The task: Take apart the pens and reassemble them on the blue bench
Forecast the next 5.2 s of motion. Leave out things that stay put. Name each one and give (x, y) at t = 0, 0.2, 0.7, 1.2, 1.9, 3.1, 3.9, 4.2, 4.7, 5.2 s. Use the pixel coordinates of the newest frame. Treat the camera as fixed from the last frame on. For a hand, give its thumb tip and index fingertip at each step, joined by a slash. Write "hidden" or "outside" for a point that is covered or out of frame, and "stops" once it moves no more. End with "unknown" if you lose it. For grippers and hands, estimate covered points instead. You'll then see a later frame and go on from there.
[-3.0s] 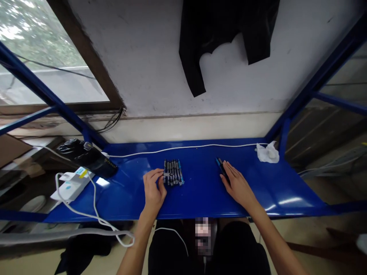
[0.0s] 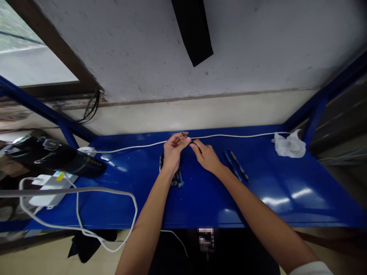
dark pen with grey grip: (190, 141) (190, 140) (191, 141) (180, 138) (169, 135) (161, 133) (189, 141) stops
left hand: (190, 139)/(187, 135) (190, 139)/(186, 141) (190, 139)/(190, 133) (181, 134)/(175, 141) (164, 130)/(164, 128) (164, 131)/(159, 130) (195, 145)/(192, 140) (195, 144)/(193, 143) (195, 144)/(193, 143) (192, 140)/(191, 139)

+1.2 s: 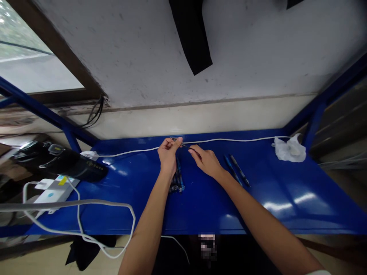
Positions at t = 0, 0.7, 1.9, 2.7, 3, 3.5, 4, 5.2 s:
dark pen with grey grip: (181, 143) (170, 139) (163, 138) (190, 146) (192, 148) (191, 147) (191, 146) (190, 144)
left hand: (182, 138)/(177, 145) (165, 134)/(166, 132) (166, 136)/(161, 134) (196, 149)/(193, 144) (196, 149)/(194, 148) (197, 149)/(194, 147) (193, 145)/(193, 143) (188, 142)/(190, 142)
right hand: (191, 152)/(189, 150) (192, 151)/(189, 150) (194, 149)/(194, 151) (193, 152)/(197, 152) (194, 151)/(196, 152) (194, 150)/(196, 152) (193, 149)/(194, 146) (193, 149)/(193, 149)

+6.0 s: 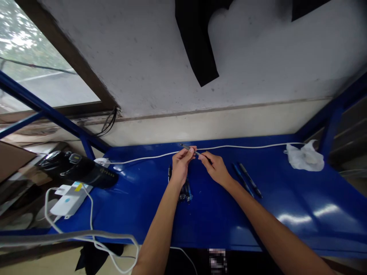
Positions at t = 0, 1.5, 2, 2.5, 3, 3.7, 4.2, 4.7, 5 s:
dark pen with grey grip: (196, 152) (199, 148) (201, 150) (223, 155) (232, 158) (268, 178) (248, 181) stops
dark pen with grey grip: (172, 189) (172, 189) (172, 189) (172, 189) (172, 189) (153, 208) (136, 245) (118, 264) (178, 269)
left hand: (194, 150)/(195, 151) (193, 148)/(194, 148) (191, 149)/(193, 147) (169, 147)/(170, 147) (171, 187)/(166, 181) (163, 188)/(164, 181) (166, 198)/(167, 187) (164, 199)/(166, 189) (187, 199)/(190, 191)
right hand: (200, 157)/(199, 162) (207, 148)/(206, 150) (206, 149)/(204, 154) (234, 137)/(228, 146) (245, 141)/(241, 155) (260, 179)/(254, 166) (242, 192)/(246, 170) (243, 193)/(244, 175) (216, 198)/(210, 186)

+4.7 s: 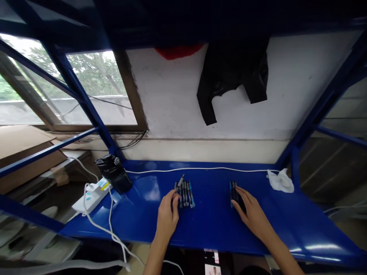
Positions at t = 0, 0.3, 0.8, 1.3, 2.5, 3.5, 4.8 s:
dark pen with grey grip: (178, 187) (197, 189) (211, 170) (205, 177) (204, 175) (202, 172) (197, 171)
left hand: (175, 198)/(177, 191) (192, 199)/(195, 192) (204, 171)/(204, 167) (202, 169)/(206, 168) (204, 172)/(202, 169) (201, 171)/(198, 167) (200, 169)/(194, 175)
right hand: (234, 202)/(234, 188) (214, 198)/(210, 190) (210, 166)/(207, 174) (203, 174)/(204, 186) (203, 173)/(202, 184) (203, 174)/(200, 180) (203, 177)/(200, 177)

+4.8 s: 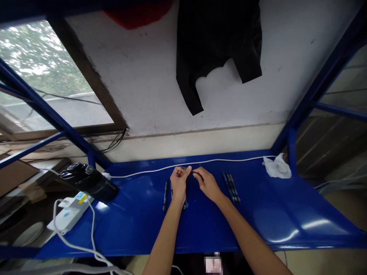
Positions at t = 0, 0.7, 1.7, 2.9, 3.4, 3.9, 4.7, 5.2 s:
dark pen with grey grip: (187, 170) (174, 167) (180, 166) (187, 169) (193, 170) stops
left hand: (190, 167)/(185, 174) (169, 164)/(169, 168) (183, 165)/(180, 162) (192, 170)/(187, 164) (197, 172)/(194, 168) (196, 171)/(194, 168) (194, 169)/(192, 168) (191, 168)/(190, 166)

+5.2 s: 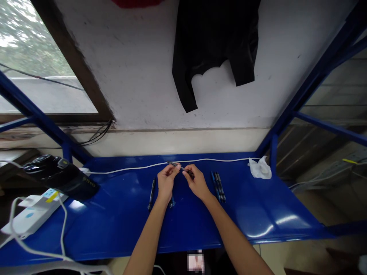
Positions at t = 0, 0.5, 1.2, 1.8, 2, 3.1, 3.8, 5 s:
dark pen with grey grip: (181, 169) (179, 168) (177, 166) (178, 166) (177, 168) (177, 167) (177, 168) (203, 174)
left hand: (181, 166)/(179, 164) (176, 165)/(176, 164) (174, 164)/(173, 164) (173, 164)/(173, 164) (173, 164)/(173, 164) (174, 164)/(174, 164) (175, 165)/(175, 163) (157, 187)/(154, 181)
right hand: (184, 172)/(184, 171) (183, 172)/(184, 174) (184, 170)/(186, 169) (184, 171)/(185, 174) (185, 169)/(186, 176) (183, 171)/(184, 173) (182, 173)/(180, 177) (210, 158)/(206, 167)

